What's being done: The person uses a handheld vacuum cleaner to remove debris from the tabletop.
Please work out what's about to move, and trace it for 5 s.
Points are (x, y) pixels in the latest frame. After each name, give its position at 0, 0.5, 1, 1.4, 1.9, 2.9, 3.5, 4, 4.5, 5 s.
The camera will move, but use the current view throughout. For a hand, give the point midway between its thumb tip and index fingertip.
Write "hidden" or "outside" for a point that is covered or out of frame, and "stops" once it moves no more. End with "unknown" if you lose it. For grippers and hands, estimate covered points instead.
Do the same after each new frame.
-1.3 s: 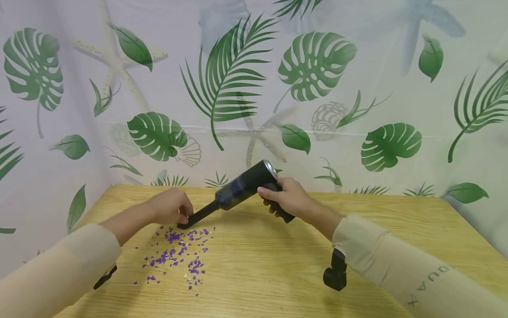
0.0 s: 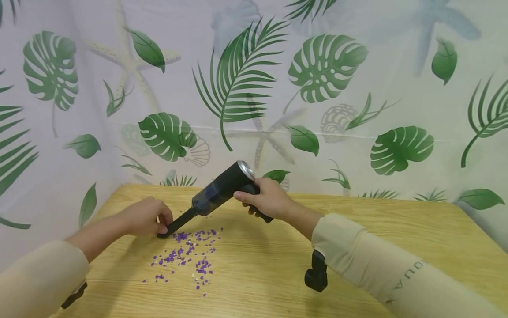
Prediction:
black handheld vacuum cleaner: (223, 188) (279, 186) (284, 192) (257, 193) (237, 197) (283, 205) (244, 208) (257, 197) (313, 204) (295, 202)
left hand: (184, 225) (231, 218) (234, 219) (212, 222) (195, 232) (230, 232) (195, 240) (206, 229) (251, 224) (238, 229)
right hand: (250, 194) (301, 193) (306, 198) (282, 199) (266, 201) (307, 211) (271, 213) (282, 202) (329, 209) (316, 208)

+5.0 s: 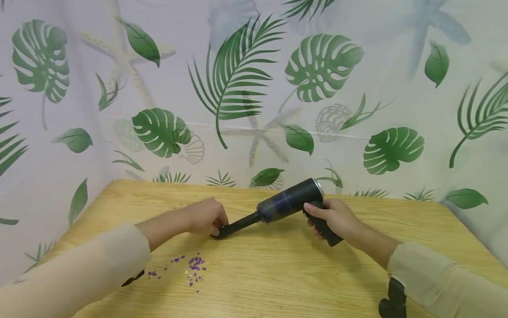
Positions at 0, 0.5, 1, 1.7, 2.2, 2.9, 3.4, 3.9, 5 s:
black handheld vacuum cleaner: (289, 201) (272, 208) (266, 213) (289, 214) (271, 207) (240, 211) (213, 220) (221, 215) (292, 195)
left hand: (233, 226) (216, 239) (212, 252) (232, 263) (215, 247) (183, 250) (155, 260) (170, 240) (226, 209)
right hand: (310, 206) (296, 211) (292, 215) (311, 213) (295, 210) (266, 214) (243, 222) (249, 220) (307, 201)

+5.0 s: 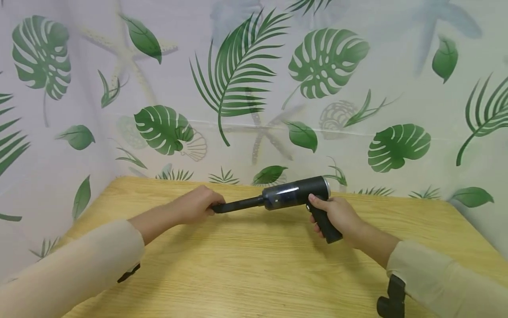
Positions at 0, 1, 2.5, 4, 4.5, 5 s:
black handheld vacuum cleaner: (295, 193) (282, 187) (269, 187) (228, 195) (299, 202) (318, 211)
left hand: (229, 207) (228, 197) (214, 203) (177, 213) (243, 211) (262, 209)
right hand: (311, 200) (297, 195) (288, 200) (250, 205) (313, 211) (340, 226)

